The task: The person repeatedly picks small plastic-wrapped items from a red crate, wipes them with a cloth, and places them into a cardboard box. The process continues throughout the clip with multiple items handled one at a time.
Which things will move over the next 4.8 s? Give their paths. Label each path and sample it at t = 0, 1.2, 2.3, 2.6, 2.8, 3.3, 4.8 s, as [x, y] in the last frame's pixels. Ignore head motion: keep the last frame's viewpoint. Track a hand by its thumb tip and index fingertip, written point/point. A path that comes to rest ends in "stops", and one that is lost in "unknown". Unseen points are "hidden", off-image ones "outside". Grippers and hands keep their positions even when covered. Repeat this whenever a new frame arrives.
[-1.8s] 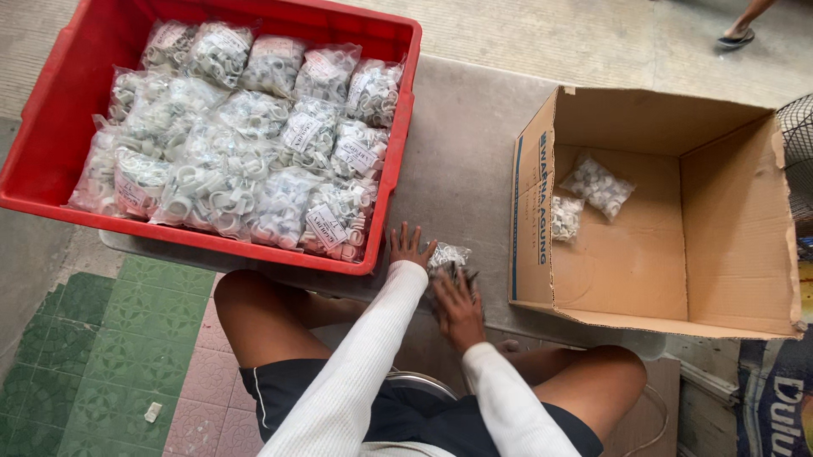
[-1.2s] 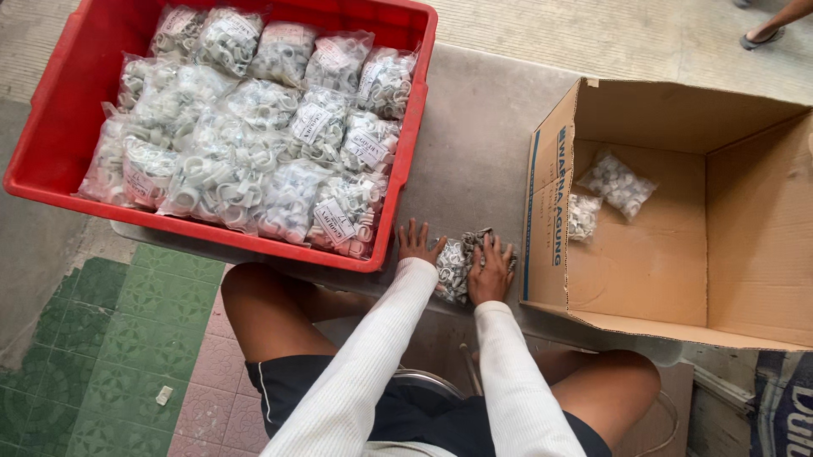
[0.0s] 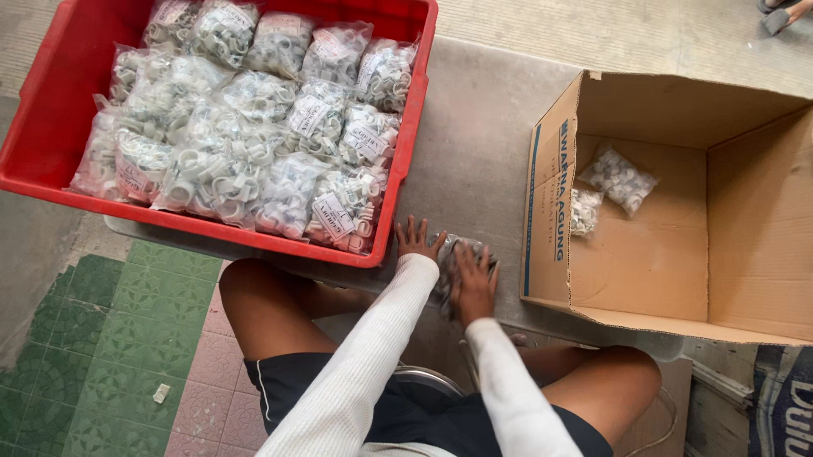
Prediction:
dark checked cloth: [467, 264] [484, 267] [485, 264] [474, 283] [465, 298] [484, 272] [476, 288]
left hand: [432, 251]/[446, 234] [436, 257]/[445, 233] [455, 212]/[452, 221] [446, 282]/[436, 238] [435, 259]/[439, 238] [431, 260]/[439, 244] [440, 290]/[448, 245]
right hand: [452, 274]/[455, 247] [451, 264]/[454, 242] [471, 259]/[481, 241] [454, 279]/[458, 259] [459, 286]/[459, 267] [511, 259]/[508, 245] [459, 277]/[461, 251]

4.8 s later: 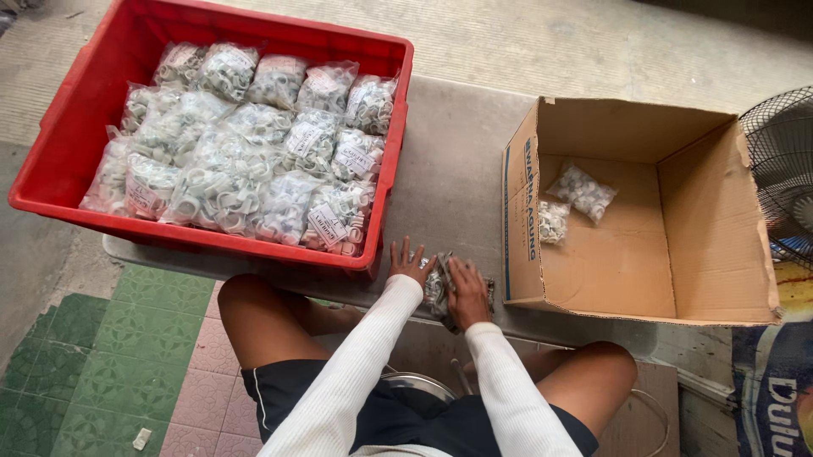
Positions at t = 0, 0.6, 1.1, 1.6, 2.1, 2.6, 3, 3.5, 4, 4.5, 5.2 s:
dark checked cloth: [462, 294] [453, 289] [461, 294] [476, 301] [476, 318] [494, 277] [491, 270] [491, 269] [486, 275] [479, 292] [484, 277]
left hand: [429, 300]/[435, 257] [420, 287]/[425, 255] [419, 274]/[429, 259] [425, 286]/[418, 249] [412, 267]/[417, 270] [423, 275]/[437, 257] [421, 282]/[438, 254] [424, 302]/[434, 256] [419, 285]/[436, 255] [431, 270]/[423, 248] [410, 269]/[420, 260]
right hand: [446, 285]/[446, 261] [440, 281]/[434, 256] [442, 290]/[458, 269] [456, 280]/[466, 267] [467, 306]/[465, 286] [439, 279]/[435, 259] [443, 288]/[438, 262] [442, 291]/[432, 265] [442, 281]/[433, 262] [468, 288]/[473, 273] [429, 316]/[419, 285]

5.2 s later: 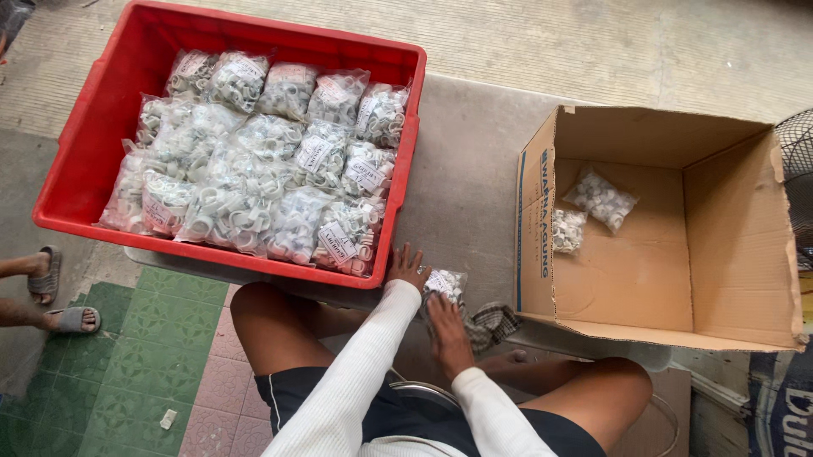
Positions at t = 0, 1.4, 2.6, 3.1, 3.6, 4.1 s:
clear bag of white plastic parts: [443, 291] [442, 286] [437, 295] [440, 283] [448, 168] [347, 164]
left hand: [420, 279]/[429, 269] [426, 280]/[436, 264] [419, 284]/[428, 270] [415, 279]/[428, 266] [425, 197]/[437, 144] [329, 178]/[335, 155]
right hand: [437, 330]/[427, 300] [430, 308]/[442, 285] [440, 346]/[449, 280] [441, 322]/[446, 268] [444, 221]/[458, 150] [346, 206]/[351, 162]

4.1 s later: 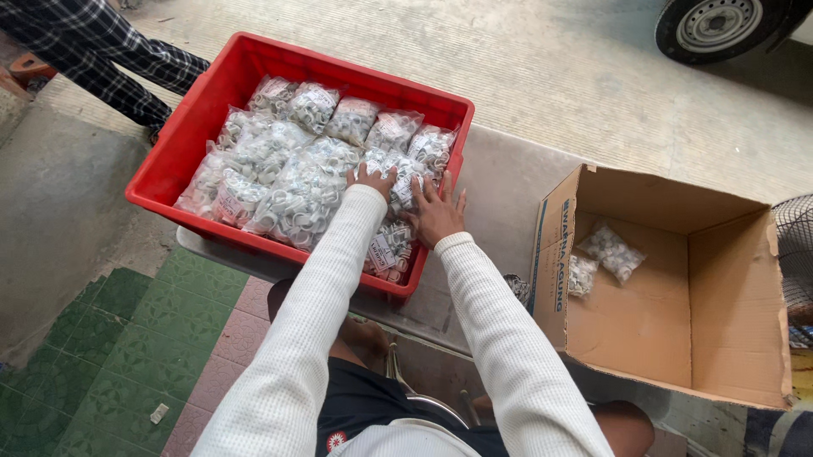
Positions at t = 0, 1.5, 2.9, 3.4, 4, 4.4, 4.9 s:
dark checked cloth: [516, 289] [516, 289] [516, 289] [500, 322] [472, 298] [472, 288] [477, 285]
clear bag of white plastic parts: [581, 275] [584, 265] [579, 260] [454, 307] [445, 298] [449, 308] [450, 304]
left hand: [386, 190]/[394, 172] [582, 282]/[570, 267] [592, 245]/[566, 238] [453, 310]/[431, 281] [440, 303]/[449, 282] [442, 311]/[450, 285] [442, 309]/[455, 281]
right hand: [402, 214]/[412, 179] [575, 283]/[581, 271] [583, 267]/[587, 258] [496, 354]/[498, 293] [450, 321]/[448, 293] [462, 297]/[463, 275] [467, 299]/[469, 275]

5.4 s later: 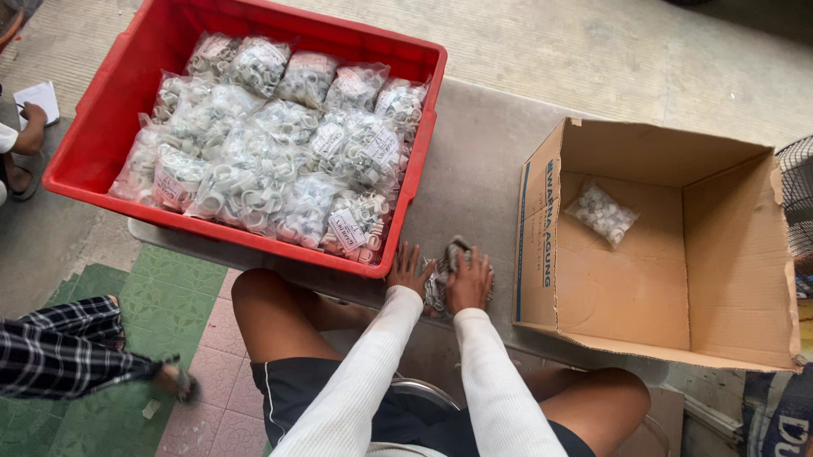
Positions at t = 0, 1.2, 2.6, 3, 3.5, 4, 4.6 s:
dark checked cloth: [460, 264] [457, 289] [450, 274] [454, 287] [476, 308] [493, 294] [472, 287]
clear bag of white plastic parts: [437, 287] [444, 275] [440, 286] [447, 283] [456, 280] [454, 286] [449, 294]
left hand: [428, 300]/[438, 262] [427, 293]/[430, 264] [425, 286]/[429, 259] [432, 274]/[433, 259] [454, 303]/[435, 266] [431, 275]/[435, 265] [430, 281]/[442, 268]
right hand: [453, 276]/[458, 252] [436, 322]/[428, 302] [465, 285]/[467, 261] [461, 310]/[456, 290] [479, 297]/[484, 312] [497, 306]/[495, 288] [477, 305]/[478, 269]

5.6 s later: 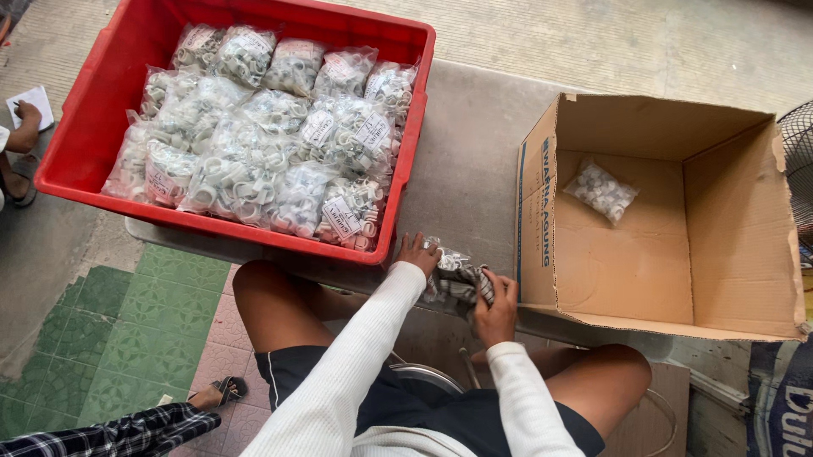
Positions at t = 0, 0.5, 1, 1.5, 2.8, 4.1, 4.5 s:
dark checked cloth: [473, 288] [447, 261] [452, 252] [459, 251] [456, 284] [443, 291] [453, 282]
clear bag of white plastic parts: [446, 270] [435, 270] [432, 264] [434, 271] [445, 260] [443, 260] [445, 253]
left hand: [435, 267]/[440, 253] [427, 269]/[439, 246] [423, 275]/[439, 230] [429, 262]/[454, 242] [423, 258]/[432, 245] [423, 264]/[433, 239] [415, 261]/[432, 229]
right hand: [482, 290]/[484, 271] [447, 280]/[448, 251] [442, 286]/[445, 252] [455, 269]/[452, 242] [461, 276]/[466, 245] [445, 316]/[425, 286] [435, 303]/[420, 274]

